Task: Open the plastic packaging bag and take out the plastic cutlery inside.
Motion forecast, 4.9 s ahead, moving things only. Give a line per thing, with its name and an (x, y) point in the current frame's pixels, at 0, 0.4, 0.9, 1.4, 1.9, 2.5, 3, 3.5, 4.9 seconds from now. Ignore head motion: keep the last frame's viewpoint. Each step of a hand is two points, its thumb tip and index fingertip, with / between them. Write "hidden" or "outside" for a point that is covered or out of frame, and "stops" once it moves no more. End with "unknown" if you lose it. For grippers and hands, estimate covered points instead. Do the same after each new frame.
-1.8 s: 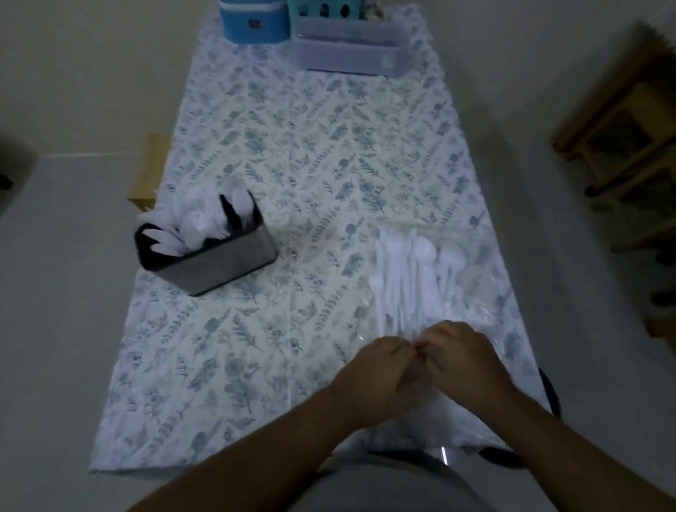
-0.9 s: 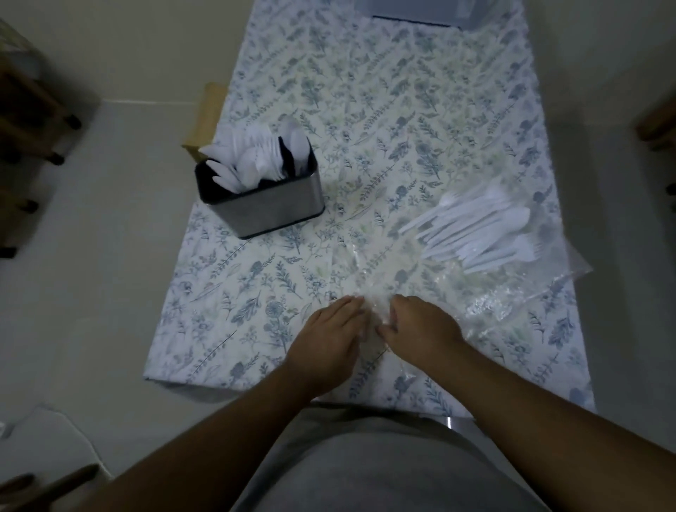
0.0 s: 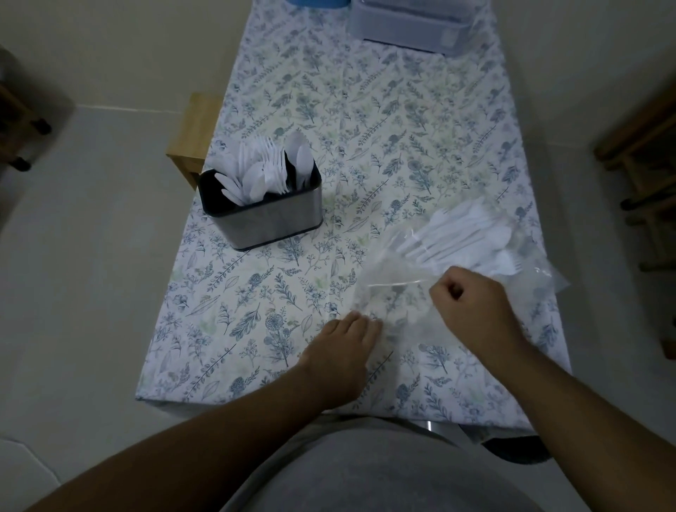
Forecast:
clear plastic bag: (454, 274) (440, 275) (386, 315) (391, 312) (391, 317) (399, 329) (396, 326) (421, 317) (433, 315)
bunch of white plastic cutlery: (459, 241) (452, 241) (417, 275) (415, 283) (413, 283) (403, 294) (406, 301) (388, 298) (381, 300)
left hand: (360, 358)/(377, 312) (351, 343)/(361, 319) (309, 294)/(302, 281) (344, 306)/(336, 277) (343, 304)/(337, 279) (351, 312)/(354, 303) (328, 305)/(316, 270) (336, 309)/(327, 276) (339, 312)/(323, 281)
right hand: (433, 293)/(440, 307) (448, 282)/(471, 304) (410, 296)/(407, 264) (427, 290)/(423, 287) (422, 290)/(420, 285) (446, 292)/(438, 288) (416, 305)/(413, 305) (418, 271)/(415, 271) (412, 271)/(404, 270)

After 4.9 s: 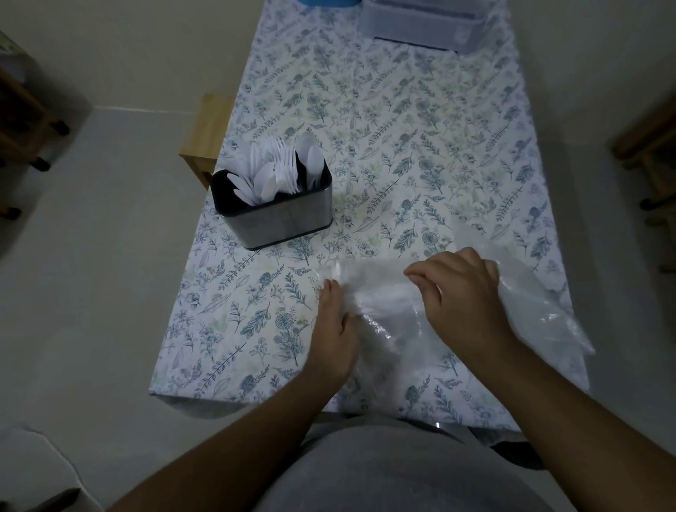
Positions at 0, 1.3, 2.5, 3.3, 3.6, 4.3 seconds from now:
clear plastic bag: (444, 317) (474, 303) (468, 305) (464, 300) (465, 298) (434, 316)
bunch of white plastic cutlery: (391, 301) (376, 297) (387, 307) (404, 299) (403, 304) (361, 317)
left hand: (349, 312)/(333, 281) (352, 309)/(328, 281) (365, 317)/(372, 294) (408, 314)/(382, 284) (395, 314)/(381, 299) (335, 328)/(335, 323)
right hand: (423, 272)/(415, 271) (399, 281)/(390, 275) (401, 314)/(402, 323) (422, 290)/(410, 277) (417, 296)/(406, 279) (396, 313)/(401, 282)

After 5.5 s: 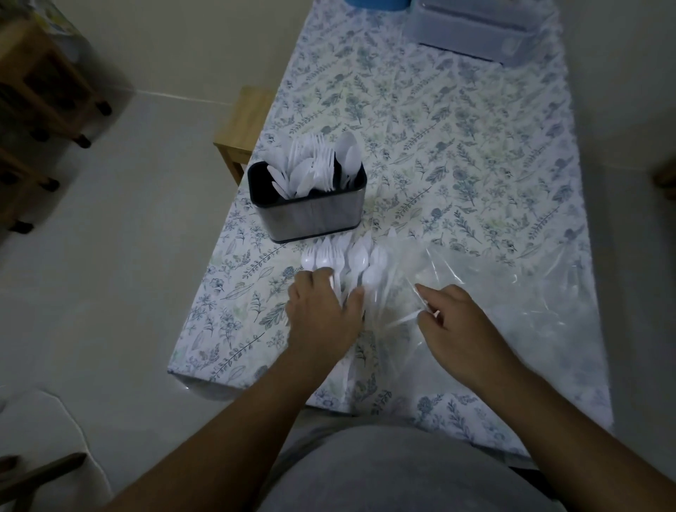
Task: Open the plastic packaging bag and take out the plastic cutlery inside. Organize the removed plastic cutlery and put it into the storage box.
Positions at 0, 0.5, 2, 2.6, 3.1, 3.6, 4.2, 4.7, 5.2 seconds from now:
clear plastic bag: (486, 317) (458, 329) (493, 300) (522, 261) (513, 291) stops
bunch of white plastic cutlery: (343, 272) (364, 273) stops
left hand: (365, 284)/(340, 276) (357, 297)/(365, 308) (417, 325)/(399, 297) (369, 340)/(365, 342) (366, 305)/(361, 319) (386, 325)/(386, 324) (339, 293)/(326, 294) (330, 294)/(305, 274) (344, 293)/(329, 285)
right hand: (420, 310)/(413, 281) (464, 324)/(461, 304) (440, 301)/(443, 307) (462, 329)/(441, 286) (417, 371)/(406, 349) (416, 333)/(407, 329) (404, 328)/(392, 330) (403, 332)/(390, 333) (399, 331)/(388, 333)

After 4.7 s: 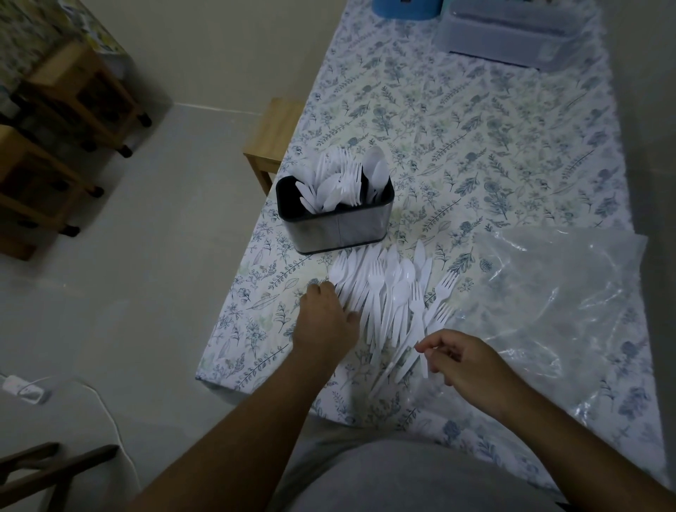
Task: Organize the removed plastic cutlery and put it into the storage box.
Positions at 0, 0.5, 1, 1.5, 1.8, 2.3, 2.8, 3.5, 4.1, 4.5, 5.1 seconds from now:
bunch of white plastic knives: hidden (372, 274) (355, 287) (432, 290) (430, 287) (453, 312) (456, 307) (454, 324) (459, 323) (444, 317) (454, 320)
left hand: (354, 308)/(330, 286) (368, 307)/(354, 299) (356, 316)/(343, 325) (403, 312)/(400, 309) (368, 291)/(402, 298) (315, 294)/(312, 301) (382, 307)/(380, 312) (376, 304)/(375, 302) (367, 311)/(363, 323) (407, 332)/(413, 338) (396, 276)/(384, 280)
right hand: (429, 352)/(416, 353) (426, 351)/(413, 353) (412, 324)/(402, 316) (407, 286)/(399, 303) (402, 282)/(401, 285) (421, 313)/(418, 319) (428, 302)/(420, 319) (422, 327)/(422, 330) (426, 324)/(424, 328) (416, 320)/(413, 327) (427, 335)/(429, 333)

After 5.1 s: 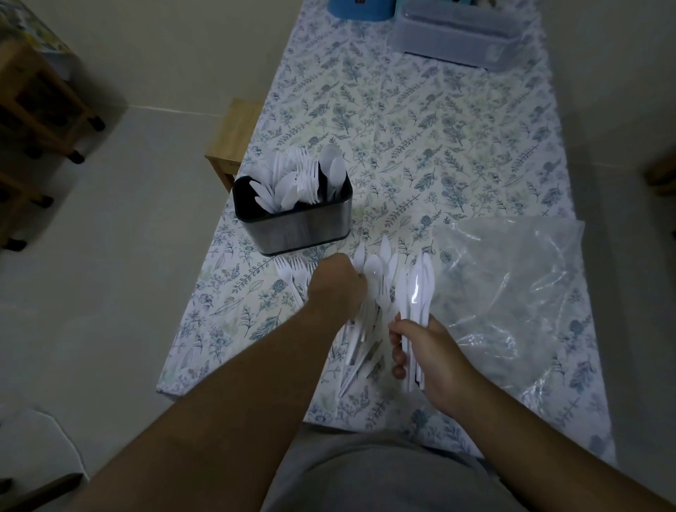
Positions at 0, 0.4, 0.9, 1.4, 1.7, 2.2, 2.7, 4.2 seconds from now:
bunch of white plastic knives: (416, 311) (425, 314) (429, 310) (433, 312) (435, 311) (464, 299) (447, 307) (445, 302)
left hand: (360, 272)/(349, 276) (341, 277)/(333, 280) (360, 285)/(345, 291) (357, 298)/(350, 295) (356, 297)/(341, 312) (387, 319)/(383, 321) (390, 285)/(373, 286) (372, 336)/(361, 346)
right hand: (391, 328)/(393, 326) (400, 329)/(402, 325) (403, 298)/(403, 331) (404, 304)/(406, 333) (409, 304)/(397, 315) (438, 292)/(428, 308) (419, 309)/(419, 315) (420, 300)/(415, 300)

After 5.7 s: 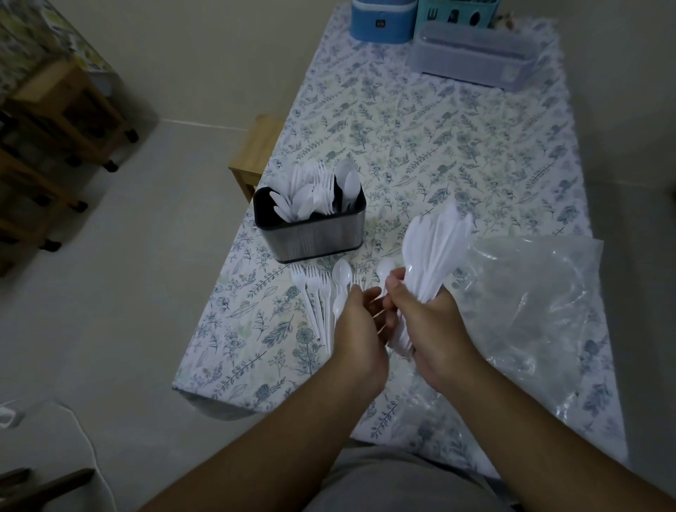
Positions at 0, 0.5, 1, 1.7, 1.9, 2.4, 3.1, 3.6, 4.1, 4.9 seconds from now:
bunch of white plastic knives: (428, 272) (408, 278) (348, 278) (239, 144) (247, 145) (261, 183) (269, 203) stops
white plastic fork: (305, 299) (305, 299) (305, 299) (305, 299) (305, 299) (305, 299) (305, 299) (309, 286) (313, 290) (363, 329)
left hand: (362, 287)/(394, 290) (404, 300)/(415, 319) (346, 293)/(354, 302) (229, 171)/(237, 151) (237, 169)/(244, 151) (253, 200)/(260, 188) (285, 283)/(283, 295) (312, 287)/(314, 306) (306, 274)/(308, 293) (328, 286)/(320, 292)
right hand: (387, 278)/(389, 282) (424, 279)/(393, 309) (358, 281)/(339, 277) (242, 165)/(240, 150) (250, 161)/(249, 149) (262, 198)/(268, 188) (331, 254)/(322, 248) (339, 315)/(335, 293) (367, 308)/(357, 321) (357, 325)/(359, 308)

